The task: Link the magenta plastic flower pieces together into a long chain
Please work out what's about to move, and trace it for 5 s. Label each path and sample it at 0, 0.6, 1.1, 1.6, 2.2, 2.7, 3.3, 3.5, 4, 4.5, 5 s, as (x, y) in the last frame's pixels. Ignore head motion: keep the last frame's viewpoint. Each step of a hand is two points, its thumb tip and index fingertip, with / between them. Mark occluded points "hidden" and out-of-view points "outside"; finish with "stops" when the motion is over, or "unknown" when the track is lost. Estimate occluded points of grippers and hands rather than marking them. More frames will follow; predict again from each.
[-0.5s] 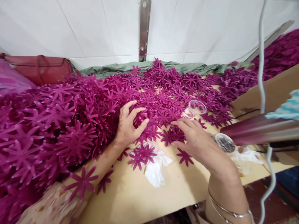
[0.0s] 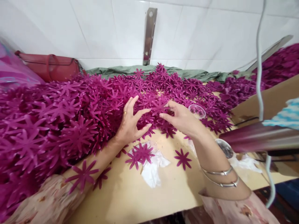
magenta plastic flower pieces (small bunch): (156, 110) (153, 122) (155, 130) (141, 117) (135, 116) (140, 115) (138, 111) (134, 108) (143, 113) (147, 115) (147, 117)
left hand: (148, 124)/(149, 111) (144, 120)/(148, 119) (152, 133)/(155, 127) (144, 119)/(144, 115) (138, 115)/(139, 112) (138, 114)/(138, 111) (136, 111)/(135, 109) (134, 109)/(131, 109) (143, 115)/(140, 107) (145, 117)/(142, 112) (144, 117)/(145, 123)
right hand: (160, 114)/(160, 112) (156, 129)/(155, 127) (160, 137)/(155, 131) (167, 145)/(166, 146) (170, 144)/(166, 145) (150, 121)/(149, 122) (153, 118)/(151, 103) (145, 122)/(142, 113) (144, 120)/(143, 108) (147, 120)/(146, 116) (147, 119)/(145, 110)

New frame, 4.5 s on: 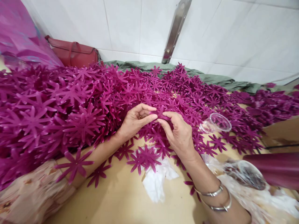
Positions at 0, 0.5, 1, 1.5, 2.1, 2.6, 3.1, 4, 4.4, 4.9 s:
magenta plastic flower pieces (small bunch): (161, 114) (161, 117) (161, 114) (158, 113) (165, 116) (163, 110) (161, 112) (161, 116) (156, 123) (152, 117)
left hand: (158, 116)/(155, 110) (158, 117)/(157, 124) (157, 116)/(156, 113) (155, 111)/(154, 109) (162, 119)/(158, 120) (162, 118)/(160, 112) (167, 129)/(169, 95) (157, 115)/(159, 114) (158, 132)/(158, 126) (159, 118)/(156, 118)
right hand: (159, 120)/(159, 115) (160, 119)/(160, 108) (163, 118)/(161, 117) (159, 119)/(158, 116) (167, 117)/(163, 113) (168, 118)/(161, 111) (162, 120)/(159, 115) (170, 116)/(168, 112) (153, 123)/(156, 120) (152, 128)/(155, 109)

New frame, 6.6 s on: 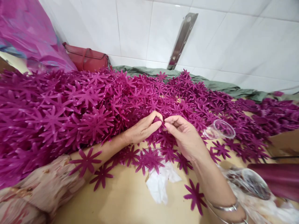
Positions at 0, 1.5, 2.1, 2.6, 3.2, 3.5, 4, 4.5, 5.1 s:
left hand: (161, 122)/(163, 123) (165, 129)/(162, 127) (167, 130)/(163, 126) (167, 130)/(165, 123) (164, 124)/(169, 118) (160, 119)/(163, 108) (160, 122)/(166, 109) (164, 126)/(164, 114) (163, 124)/(162, 114)
right hand: (165, 124)/(166, 122) (162, 125)/(163, 124) (167, 124)/(166, 128) (166, 123)/(165, 127) (172, 120)/(172, 123) (182, 116)/(182, 119) (171, 118)/(173, 115) (171, 120)/(173, 121) (172, 121)/(171, 123)

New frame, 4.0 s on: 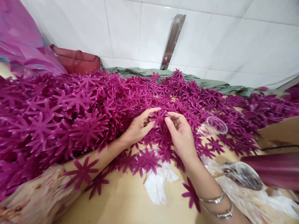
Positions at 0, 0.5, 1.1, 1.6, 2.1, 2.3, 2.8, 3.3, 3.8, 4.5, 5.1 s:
left hand: (155, 122)/(161, 109) (159, 126)/(158, 114) (158, 124)/(157, 114) (158, 124)/(155, 116) (159, 124)/(154, 115) (158, 124)/(154, 117) (159, 122)/(157, 124) (152, 114)/(149, 117) (152, 113)/(148, 117) (156, 119)/(155, 119) (158, 119)/(158, 118)
right hand: (165, 118)/(168, 114) (166, 119)/(167, 121) (166, 121)/(166, 123) (165, 120)/(167, 116) (163, 121)/(162, 120) (162, 122)/(162, 122) (160, 124)/(161, 127) (177, 115)/(181, 119) (188, 110)/(180, 114) (163, 122)/(163, 120) (163, 122)/(161, 122)

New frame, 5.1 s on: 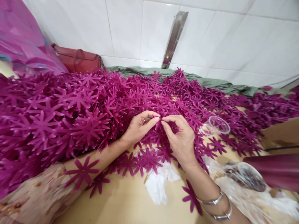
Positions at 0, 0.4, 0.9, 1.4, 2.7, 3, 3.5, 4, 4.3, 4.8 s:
magenta plastic flower pieces (small bunch): (160, 119) (159, 120) (159, 117) (159, 119) (161, 121) (158, 118) (154, 115) (162, 118) (163, 120) (163, 123)
left hand: (159, 118)/(159, 117) (159, 119)/(155, 121) (156, 118)/(151, 111) (159, 118)/(159, 118) (158, 118)/(156, 120) (153, 114)/(151, 118) (151, 110)/(148, 112) (159, 119)/(158, 116) (159, 121)/(160, 119) (161, 125)/(161, 123)
right hand: (164, 122)/(163, 121) (164, 121)/(162, 122) (180, 116)/(182, 111) (161, 123)/(161, 121) (165, 120)/(166, 120) (172, 117)/(175, 119) (185, 111)/(178, 112) (173, 117)/(176, 114) (164, 121)/(168, 119) (164, 121)/(167, 122)

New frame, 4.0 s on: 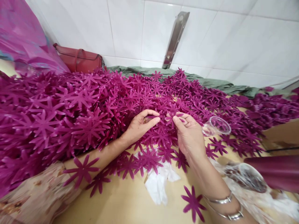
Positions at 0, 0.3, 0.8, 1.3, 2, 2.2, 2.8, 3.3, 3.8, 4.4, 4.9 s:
magenta plastic flower pieces (small bunch): (163, 118) (164, 120) (163, 123) (164, 122) (163, 125) (162, 125) (166, 115) (164, 116) (165, 121) (163, 124) (162, 123)
left hand: (159, 119)/(159, 116) (160, 121)/(161, 119) (162, 125)/(161, 123) (161, 124)/(166, 121) (164, 129)/(163, 126) (163, 129)/(162, 127) (155, 119)/(161, 114) (154, 117)/(158, 113) (162, 124)/(163, 120) (162, 126)/(163, 122) (160, 127)/(162, 124)
right hand: (173, 117)/(177, 114) (164, 121)/(168, 120) (164, 121)/(167, 122) (162, 122)/(165, 123) (163, 121)/(173, 130) (161, 122)/(170, 131) (174, 117)/(177, 113) (169, 119)/(172, 118) (163, 121)/(169, 128) (163, 121)/(166, 127) (161, 122)/(169, 132)

